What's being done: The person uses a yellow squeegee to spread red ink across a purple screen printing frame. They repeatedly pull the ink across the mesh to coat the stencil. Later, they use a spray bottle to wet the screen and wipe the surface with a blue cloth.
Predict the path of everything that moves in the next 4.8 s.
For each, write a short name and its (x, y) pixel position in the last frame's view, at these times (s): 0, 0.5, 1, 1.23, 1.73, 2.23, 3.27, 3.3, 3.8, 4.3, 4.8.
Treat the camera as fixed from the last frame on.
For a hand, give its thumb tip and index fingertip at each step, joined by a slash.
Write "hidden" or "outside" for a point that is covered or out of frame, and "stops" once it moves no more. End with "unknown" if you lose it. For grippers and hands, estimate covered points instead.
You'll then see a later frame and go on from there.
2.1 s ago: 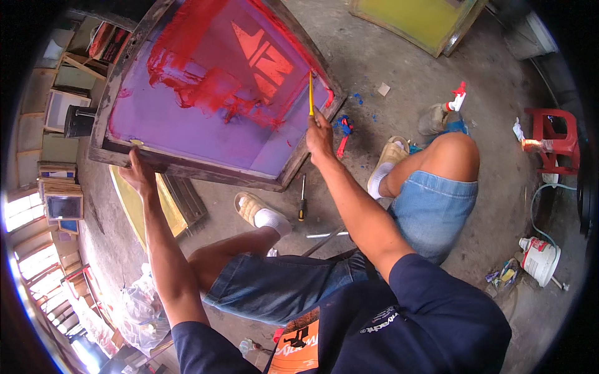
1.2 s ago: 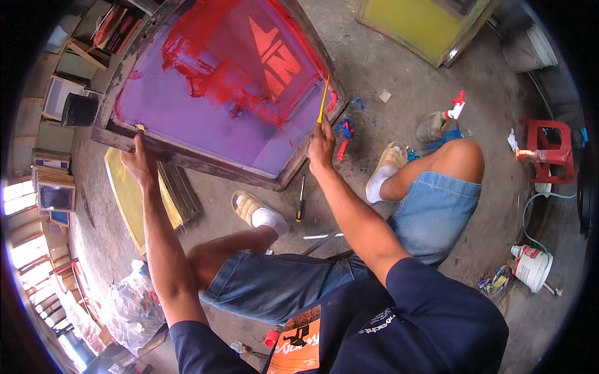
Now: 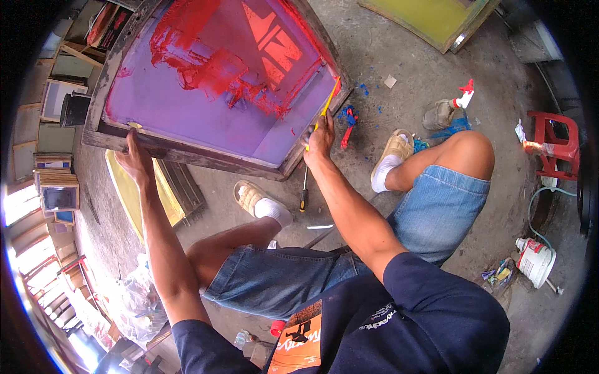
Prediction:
purple screen printing frame: (220, 77) (222, 76) (221, 78) (207, 81) (199, 84) (203, 84) (208, 88) (207, 88) (205, 88) (208, 87) (202, 81)
yellow squeegee spatula: (328, 105) (335, 105) (337, 122) (305, 94) (291, 136) (285, 107) (289, 121) (289, 121) (277, 115) (252, 94) (338, 147)
short red tape strip: (337, 87) (337, 91) (358, 116) stops
left hand: (131, 129)/(132, 133) (131, 128)/(131, 130) (136, 130)/(138, 132) (134, 129)/(133, 132) (121, 121)/(124, 128) stops
right hand: (321, 117)/(321, 109) (332, 116)/(330, 112) (332, 137)/(334, 131) (313, 126)/(316, 110) (304, 162)/(305, 144) (307, 136)/(306, 123) (308, 144)/(309, 127) (309, 145)/(309, 128) (300, 140)/(300, 124) (278, 120)/(280, 102) (342, 153)/(336, 164)

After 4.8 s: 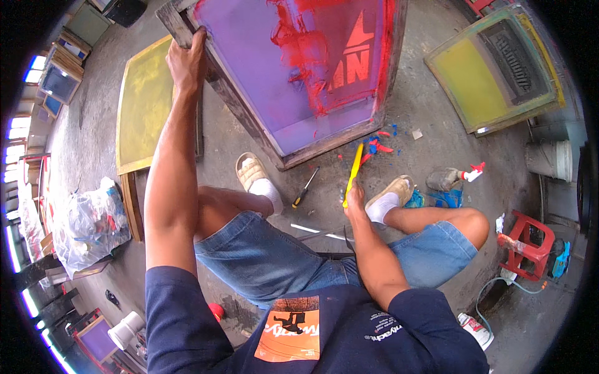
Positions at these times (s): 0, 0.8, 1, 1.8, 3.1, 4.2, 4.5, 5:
yellow squeegee spatula: (355, 171) (316, 51) (317, 94) (297, 84) (290, 68) (310, 84) (306, 82) (293, 39)
right hand: (356, 178)/(346, 185) (320, 91)/(327, 72) (323, 130)/(329, 110) (306, 124)/(309, 105) (295, 109)/(300, 90) (318, 122)/(319, 104) (315, 118)/(316, 97) (299, 79)/(301, 59)

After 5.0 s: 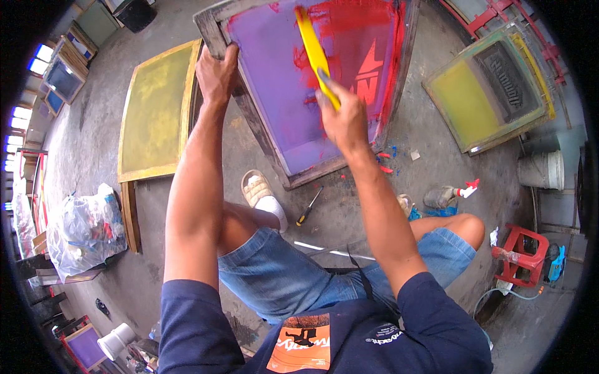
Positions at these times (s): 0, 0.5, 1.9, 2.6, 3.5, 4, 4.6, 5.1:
yellow squeegee spatula: (316, 56) (327, 71) (338, 96) (346, 124) (350, 112) (344, 150) (324, 170) (325, 150)
right hand: (320, 95)/(322, 76) (330, 104)/(333, 84) (340, 129)/(341, 112) (348, 155)/(349, 140) (355, 143)/(356, 130) (345, 179)/(347, 166) (320, 180)/(322, 169) (327, 178)/(328, 166)

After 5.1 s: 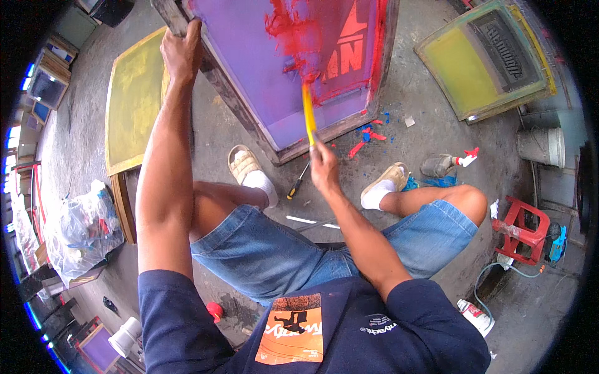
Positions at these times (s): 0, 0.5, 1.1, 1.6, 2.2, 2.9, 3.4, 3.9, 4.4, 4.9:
yellow squeegee spatula: (310, 117) (351, 133) (370, 112) (367, 110) (372, 102) (373, 89) (376, 87) (378, 86) (377, 80) (379, 76)
long red tape strip: hidden hidden (380, 43) (380, 43) (380, 43) (379, 36) (378, 37) (384, 30) stops
left hand: (195, 21)/(186, 29) (192, 23)/(182, 26) (191, 23)/(186, 33) (173, 44)/(168, 38) (186, 28)/(181, 40) stops
right hand: (313, 146)/(314, 133) (345, 154)/(350, 145) (367, 135)/(372, 132) (365, 132)/(369, 133) (373, 122)/(375, 122) (374, 110)/(377, 117) (378, 111)/(383, 113) (381, 108)/(381, 115) (378, 102)/(382, 108) (380, 99)/(384, 104)

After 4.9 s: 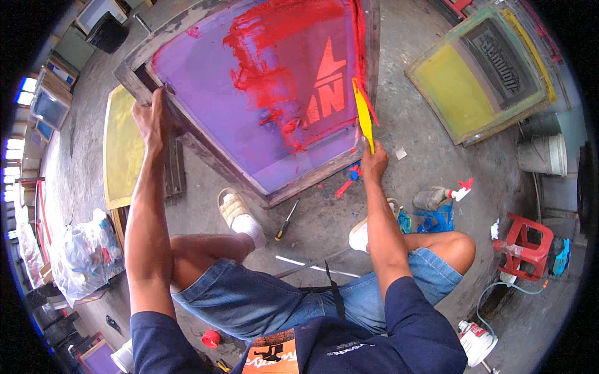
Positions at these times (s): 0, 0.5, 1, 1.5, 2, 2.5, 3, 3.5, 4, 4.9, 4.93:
purple screen printing frame: (265, 92) (264, 92) (265, 92) (267, 89) (266, 88) (266, 88) (267, 87) (266, 87) (269, 90) (278, 99) (276, 100)
yellow squeegee spatula: (363, 114) (363, 111) (363, 105) (362, 91) (362, 82) (363, 68) (375, 45) (375, 34) (400, 53) (383, 188) (382, 187)
long red tape strip: (361, 70) (360, 70) (361, 71) (363, 66) (363, 57) (366, 48) (362, 63) (363, 63) (358, 68) (367, 183) (365, 183)
left hand: (160, 88)/(161, 98) (161, 89)/(161, 98) (161, 90)/(160, 99) (163, 88)/(164, 97) (164, 89)/(164, 100) (166, 89)/(165, 98) (169, 88)/(167, 96) (168, 89)/(167, 96) (170, 85)/(168, 87) (177, 75)/(170, 76) (173, 78)/(166, 80)
right hand: (364, 140)/(370, 143) (362, 135)/(368, 138) (363, 129)/(369, 134) (360, 116)/(367, 122) (362, 107)/(366, 112) (363, 95)/(369, 102) (379, 70)/(389, 76) (382, 59)/(392, 62) (400, 96)/(401, 106) (390, 203)/(393, 198) (389, 201)/(392, 197)

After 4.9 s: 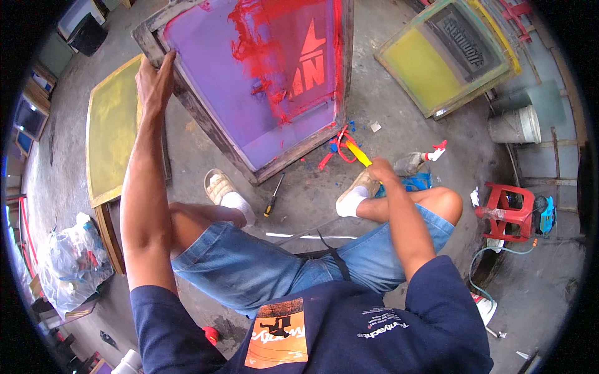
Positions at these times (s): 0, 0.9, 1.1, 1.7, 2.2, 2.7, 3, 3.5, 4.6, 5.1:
purple screen printing frame: (260, 71) (239, 78) (242, 79) (239, 80) (238, 78) (243, 75) (242, 75) (243, 73) (242, 74) (234, 74)
yellow squeegee spatula: (358, 154) (330, 123) (329, 123) (325, 90) (324, 78) (354, 57) (326, 94) (336, 81) (317, 47) (236, 50)
left hand: (170, 52)/(161, 57) (146, 68)/(143, 77) (146, 66)/(142, 75) (146, 68)/(142, 79) (149, 67)/(146, 77) (149, 65)/(146, 73) (151, 65)/(148, 72) (149, 66)/(146, 74) (156, 63)/(150, 65) (155, 71)/(148, 74)
right hand: (367, 165)/(369, 163) (331, 149)/(332, 153) (330, 146)/(330, 148) (321, 113)/(319, 119) (322, 104)/(320, 109) (349, 87)/(343, 92) (326, 118)/(323, 124) (332, 111)/(327, 116) (322, 76)/(324, 65) (235, 89)/(243, 69)

